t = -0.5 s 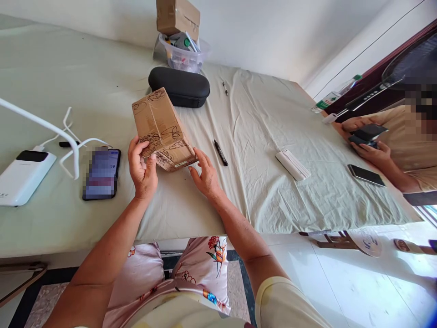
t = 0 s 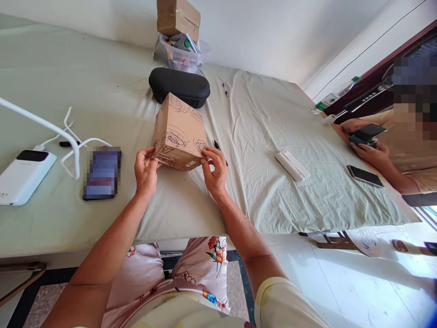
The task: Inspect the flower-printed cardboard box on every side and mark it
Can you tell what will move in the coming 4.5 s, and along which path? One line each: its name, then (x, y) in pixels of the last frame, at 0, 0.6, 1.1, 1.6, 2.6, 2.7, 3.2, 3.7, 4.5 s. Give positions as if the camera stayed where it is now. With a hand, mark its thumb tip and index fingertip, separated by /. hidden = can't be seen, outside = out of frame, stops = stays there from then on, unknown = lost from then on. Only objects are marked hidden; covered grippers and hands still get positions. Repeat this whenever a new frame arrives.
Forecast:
flower-printed cardboard box: (179, 133) (175, 136) (172, 137) (168, 131) (183, 141) (182, 141) (180, 137) (173, 136) (178, 145)
left hand: (156, 156)/(153, 149) (164, 155)/(152, 142) (156, 153)/(144, 138) (175, 163)/(167, 148) (155, 157)/(159, 151) (154, 157)/(157, 149) (164, 159)/(150, 139) (167, 158)/(143, 134) (163, 158)/(137, 137)
right hand: (203, 159)/(201, 151) (199, 160)/(198, 151) (187, 169)/(191, 167) (183, 175)/(178, 161) (202, 159)/(206, 141) (203, 159)/(209, 140) (196, 164)/(213, 141) (197, 162)/(201, 143) (209, 160)/(224, 139)

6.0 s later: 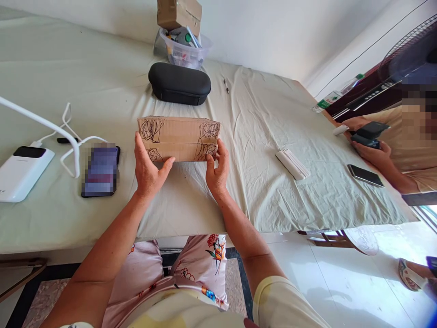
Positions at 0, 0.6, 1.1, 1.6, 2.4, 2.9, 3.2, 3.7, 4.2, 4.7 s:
left hand: (176, 160)/(137, 131) (179, 161)/(136, 133) (169, 160)/(142, 135) (168, 161)/(147, 138) (161, 158)/(146, 141) (162, 158)/(150, 141) (167, 157)/(156, 137) (159, 151)/(151, 141) (156, 149)/(156, 143) (153, 148)/(155, 144)
right hand: (209, 156)/(218, 137) (192, 161)/(213, 139) (201, 156)/(219, 137) (200, 158)/(215, 138) (200, 157)/(210, 139) (208, 153)/(215, 135) (212, 152)/(213, 138) (209, 153)/(209, 142) (212, 152)/(211, 142) (209, 154)/(209, 144)

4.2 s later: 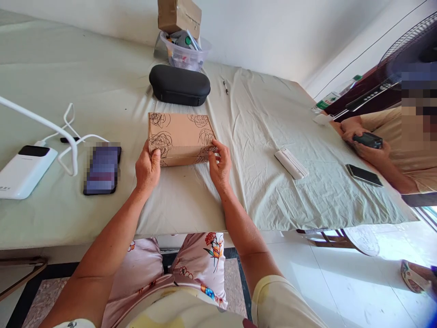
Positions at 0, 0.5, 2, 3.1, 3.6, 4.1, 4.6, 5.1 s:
flower-printed cardboard box: (180, 138) (179, 137) (178, 139) (180, 139) (179, 138) (181, 138) (181, 135) (180, 128)
left hand: (157, 148)/(156, 142) (154, 147)/(155, 144) (162, 149)/(152, 135) (167, 156)/(156, 137) (164, 158)/(157, 145) (167, 161)/(152, 142) (165, 157)/(158, 150) (155, 147)/(146, 135)

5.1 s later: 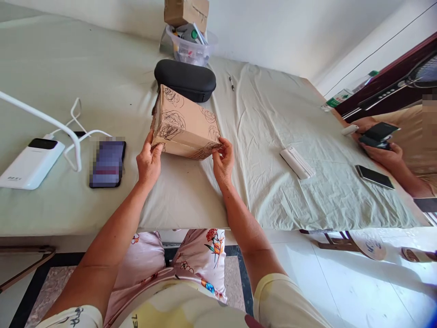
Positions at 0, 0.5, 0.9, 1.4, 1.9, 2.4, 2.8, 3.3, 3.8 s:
flower-printed cardboard box: (184, 125) (166, 123) (169, 122) (179, 125) (176, 125) (188, 128) stops
left hand: (160, 143)/(151, 131) (169, 154)/(132, 125) (170, 157)/(131, 122) (174, 161)/(138, 124) (180, 164)/(148, 124) (182, 163)/(157, 127) (176, 152)/(158, 121) (177, 152)/(161, 123) (179, 157)/(162, 129)
right hand: (213, 148)/(217, 139) (201, 152)/(205, 145) (188, 161)/(193, 159) (195, 157)/(196, 154) (189, 164)/(192, 146) (196, 158)/(201, 144) (193, 158)/(197, 143) (192, 157)/(197, 143) (219, 150)/(218, 144)

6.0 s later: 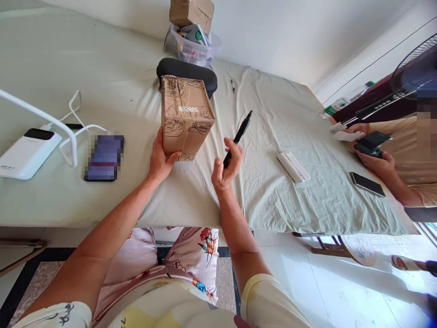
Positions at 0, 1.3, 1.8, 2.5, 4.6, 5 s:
black marker pen: (238, 138) (221, 140) (221, 141) (218, 143) (221, 144) (221, 144)
smartphone with lit screen: (104, 158) (109, 155) (123, 156) (126, 134) (137, 147) (119, 155)
left hand: (180, 152)/(163, 127) (126, 154)/(100, 143) (139, 160)/(117, 139) (150, 154)/(111, 125) (152, 155)/(119, 131) (130, 161)/(112, 136)
right hand: (214, 158)/(218, 139) (211, 149)/(211, 140) (209, 150)/(211, 141) (205, 150)/(208, 153) (185, 164)/(179, 160) (200, 151)/(198, 148)

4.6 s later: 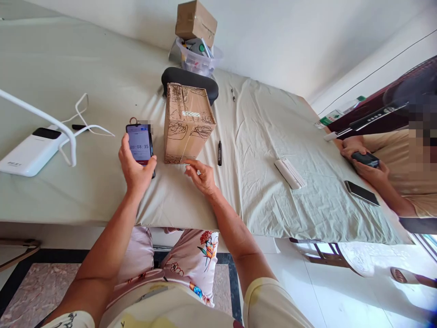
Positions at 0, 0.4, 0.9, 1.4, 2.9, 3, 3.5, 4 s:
flower-printed cardboard box: (188, 123) (188, 123) (187, 124) (186, 120) (180, 134) stops
smartphone with lit screen: (141, 149) (122, 156) (117, 159) stops
left hand: (154, 157)/(124, 133) (132, 162)/(116, 137) (166, 156)/(162, 140) (166, 154)/(161, 138) (165, 149)/(156, 133) (165, 150)/(156, 134) (161, 151)/(146, 128) (166, 153)/(151, 137)
right hand: (186, 167)/(180, 163) (200, 155)/(198, 151) (197, 157)/(203, 141) (191, 164)/(204, 139) (201, 154)/(208, 145) (201, 154)/(208, 147) (199, 156)/(209, 145) (197, 161)/(206, 146)

